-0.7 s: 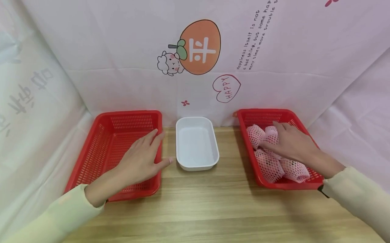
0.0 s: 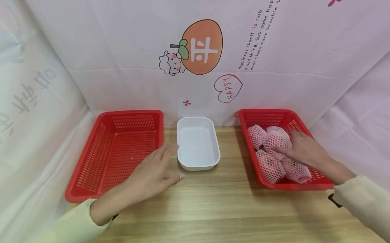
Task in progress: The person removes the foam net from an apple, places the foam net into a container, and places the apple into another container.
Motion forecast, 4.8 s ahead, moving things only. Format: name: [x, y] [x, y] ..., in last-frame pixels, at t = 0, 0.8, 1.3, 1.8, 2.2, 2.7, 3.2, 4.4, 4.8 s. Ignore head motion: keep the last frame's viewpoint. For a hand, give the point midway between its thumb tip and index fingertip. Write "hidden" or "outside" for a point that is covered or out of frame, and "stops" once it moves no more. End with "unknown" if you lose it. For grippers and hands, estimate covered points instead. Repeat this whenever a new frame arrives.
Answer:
red apple: [277, 144] [277, 144] [277, 144] [276, 145] [276, 143] [278, 138] [260, 139] [211, 187] [204, 194]
white foam net: [277, 144] [277, 144] [277, 144] [275, 144] [276, 142] [278, 136] [258, 138] [210, 187] [204, 194]
left hand: [184, 160] [194, 179] [199, 189] [197, 193] [194, 191] [193, 189] [188, 189] stops
right hand: [284, 145] [281, 149] [281, 150] [279, 148] [279, 145] [280, 138] [260, 140] [216, 186] [209, 193]

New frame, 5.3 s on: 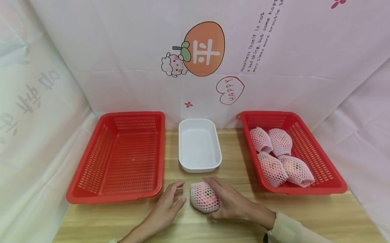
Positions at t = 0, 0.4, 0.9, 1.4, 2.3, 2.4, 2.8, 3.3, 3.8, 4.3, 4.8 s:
red apple: [205, 197] [207, 197] [207, 197] [206, 196] [207, 194] [208, 194] [207, 196] [204, 196] [198, 197] [193, 196] [188, 194]
left hand: [189, 189] [189, 191] [191, 193] [189, 192] [195, 191] [196, 192] [200, 196] [201, 198] [202, 198] [198, 196] [198, 193]

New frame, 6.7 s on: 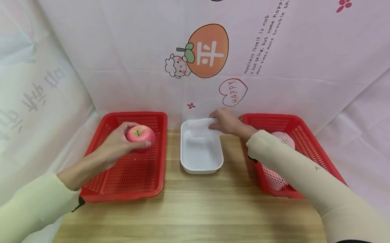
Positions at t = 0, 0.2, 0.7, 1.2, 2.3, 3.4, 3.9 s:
red apple: [141, 138] [141, 133] [144, 130] [149, 131] stops
white foam net: [202, 128] [199, 127] [196, 132] [196, 137] [199, 135] stops
left hand: [148, 135] [148, 130] [150, 126] [155, 128] [154, 128] [153, 126] [158, 135]
right hand: [211, 123] [209, 123] [207, 127] [204, 131] [209, 125] [241, 125] [258, 135]

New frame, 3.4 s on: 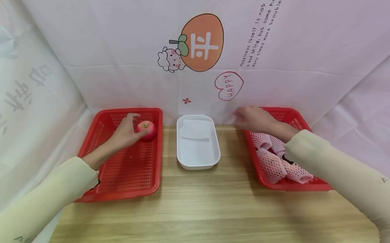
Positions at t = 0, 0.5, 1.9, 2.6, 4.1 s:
pinkish red apple: [272, 167] [272, 167] [272, 167] [270, 165] [273, 144]
white foam net: [271, 166] [271, 166] [271, 166] [269, 165] [271, 144]
left hand: [147, 123] [152, 133] [169, 158] [177, 166] [190, 186]
right hand: [238, 120] [255, 130] [278, 162] [271, 166] [276, 148]

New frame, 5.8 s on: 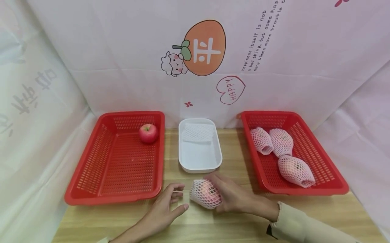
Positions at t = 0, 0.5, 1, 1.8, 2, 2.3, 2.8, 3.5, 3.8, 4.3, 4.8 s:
pinkish red apple: [208, 194] [207, 196] [209, 194] [209, 194] [209, 191] [209, 195] [207, 198] [199, 197] [196, 195] [192, 192] [187, 189]
white foam net: [206, 194] [205, 196] [207, 195] [206, 194] [207, 192] [206, 195] [205, 201] [201, 198] [200, 197] [198, 193] [200, 188]
left hand: [191, 195] [191, 196] [190, 196] [189, 196] [189, 195] [191, 194] [200, 200] [200, 199] [198, 198] [194, 194] [191, 188]
right hand: [214, 194] [212, 196] [213, 194] [212, 194] [213, 193] [212, 196] [211, 198] [204, 198] [207, 196] [211, 193] [218, 187]

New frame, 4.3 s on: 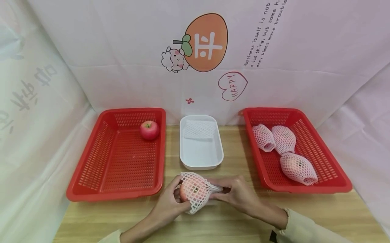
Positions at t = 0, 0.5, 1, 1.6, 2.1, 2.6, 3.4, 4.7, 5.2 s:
pinkish red apple: [193, 190] [188, 187] [181, 185] [164, 171] [144, 149] [129, 131] stops
white foam net: [199, 191] [201, 186] [210, 175] [211, 143] [203, 135] [198, 134] [197, 144] [201, 145] [201, 145]
left hand: [195, 191] [192, 186] [187, 183] [170, 168] [149, 144] [138, 123] [130, 122] [130, 129] [123, 127]
right hand: [212, 190] [219, 185] [230, 172] [229, 141] [221, 130] [213, 129] [207, 139] [237, 125] [260, 131]

